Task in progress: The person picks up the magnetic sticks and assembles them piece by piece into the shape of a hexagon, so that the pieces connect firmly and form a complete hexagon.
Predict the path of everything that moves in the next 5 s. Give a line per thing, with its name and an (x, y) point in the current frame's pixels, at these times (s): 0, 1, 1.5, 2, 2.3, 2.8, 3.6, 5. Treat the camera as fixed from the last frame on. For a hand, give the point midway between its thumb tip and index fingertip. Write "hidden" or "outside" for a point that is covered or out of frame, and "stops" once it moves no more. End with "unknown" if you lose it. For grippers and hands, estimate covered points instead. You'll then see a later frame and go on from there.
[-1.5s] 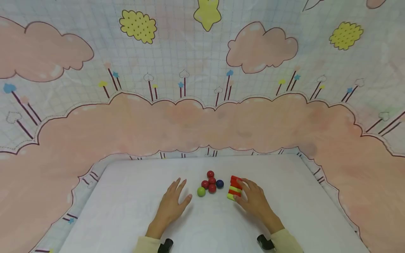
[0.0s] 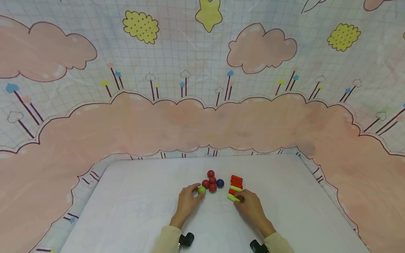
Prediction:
green magnetic ball: (202, 190) (196, 190) (196, 193) (197, 195) (194, 200) (190, 206) (187, 206) (185, 206)
yellow-green magnetic stick: (233, 198) (223, 195) (214, 193) (209, 195) (205, 198) (201, 201) (198, 201) (196, 201)
left hand: (198, 189) (193, 190) (193, 193) (194, 195) (194, 198) (197, 202) (193, 203) (191, 203)
right hand: (230, 200) (221, 196) (211, 193) (206, 194) (203, 197) (200, 199) (216, 183) (217, 182)

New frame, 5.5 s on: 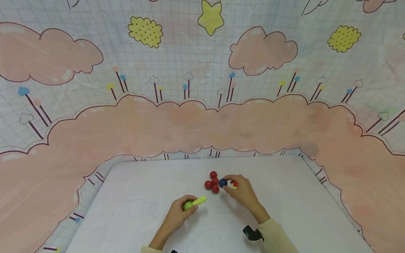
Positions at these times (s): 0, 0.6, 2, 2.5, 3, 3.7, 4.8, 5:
yellow-green magnetic stick: (199, 201) (199, 201) (194, 210) (192, 210) (190, 211) stops
blue magnetic ball: (223, 183) (216, 190) (204, 205) (201, 204) (199, 205) stops
right hand: (219, 184) (212, 191) (202, 205) (213, 199) (229, 196) (235, 195) stops

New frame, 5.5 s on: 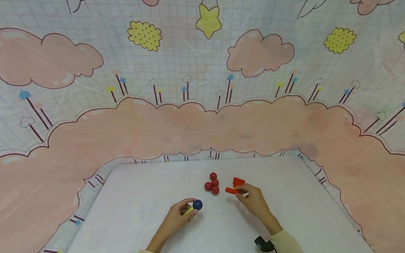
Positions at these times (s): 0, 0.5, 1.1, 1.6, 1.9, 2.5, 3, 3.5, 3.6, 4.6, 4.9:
blue magnetic ball: (197, 205) (198, 204) (200, 205) (202, 205) (201, 206) (194, 208) (190, 210) stops
red magnetic stick: (232, 191) (228, 191) (219, 195) (214, 198) (212, 200) (205, 205) (202, 207) stops
right hand: (231, 193) (227, 193) (219, 195) (213, 196) (210, 198) (204, 204) (202, 205) (213, 191) stops

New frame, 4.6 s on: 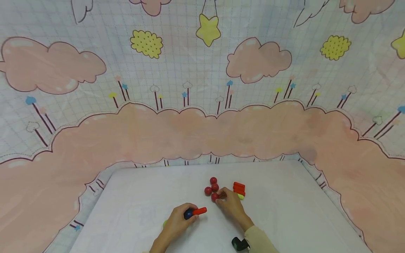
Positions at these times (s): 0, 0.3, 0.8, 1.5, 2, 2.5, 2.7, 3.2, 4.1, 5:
green magnetic ball: (166, 224) (166, 224) (166, 224) (166, 224) (166, 223) (167, 223) (165, 224) (159, 226) stops
red magnetic ball: (215, 197) (215, 198) (216, 198) (217, 198) (214, 202) (211, 203) (208, 206) (203, 209) stops
right hand: (212, 197) (211, 197) (212, 199) (213, 198) (209, 201) (206, 204) (203, 206) (203, 209) (228, 196) (241, 193)

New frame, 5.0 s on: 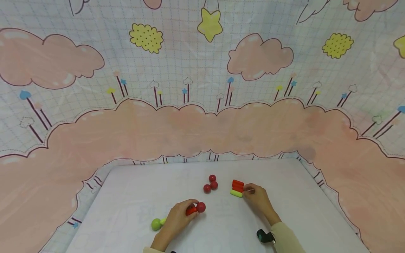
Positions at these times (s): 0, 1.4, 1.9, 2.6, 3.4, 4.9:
red magnetic stick: (237, 189) (241, 190) (241, 190) (237, 188) (226, 193) (212, 202)
right hand: (240, 191) (241, 190) (242, 189) (238, 186) (226, 191) (211, 200)

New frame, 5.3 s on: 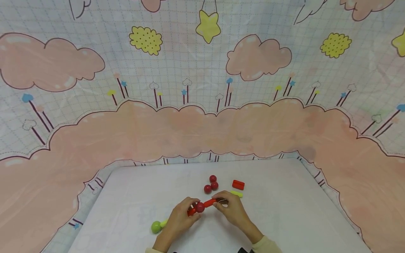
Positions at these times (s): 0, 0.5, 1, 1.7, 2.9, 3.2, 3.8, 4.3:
green magnetic ball: (156, 227) (151, 230) (150, 230) stops
red magnetic ball: (200, 207) (195, 211) (193, 211) stops
red magnetic stick: (210, 202) (204, 207) stops
right hand: (208, 200) (203, 204) (214, 192) (231, 183) (239, 182) stops

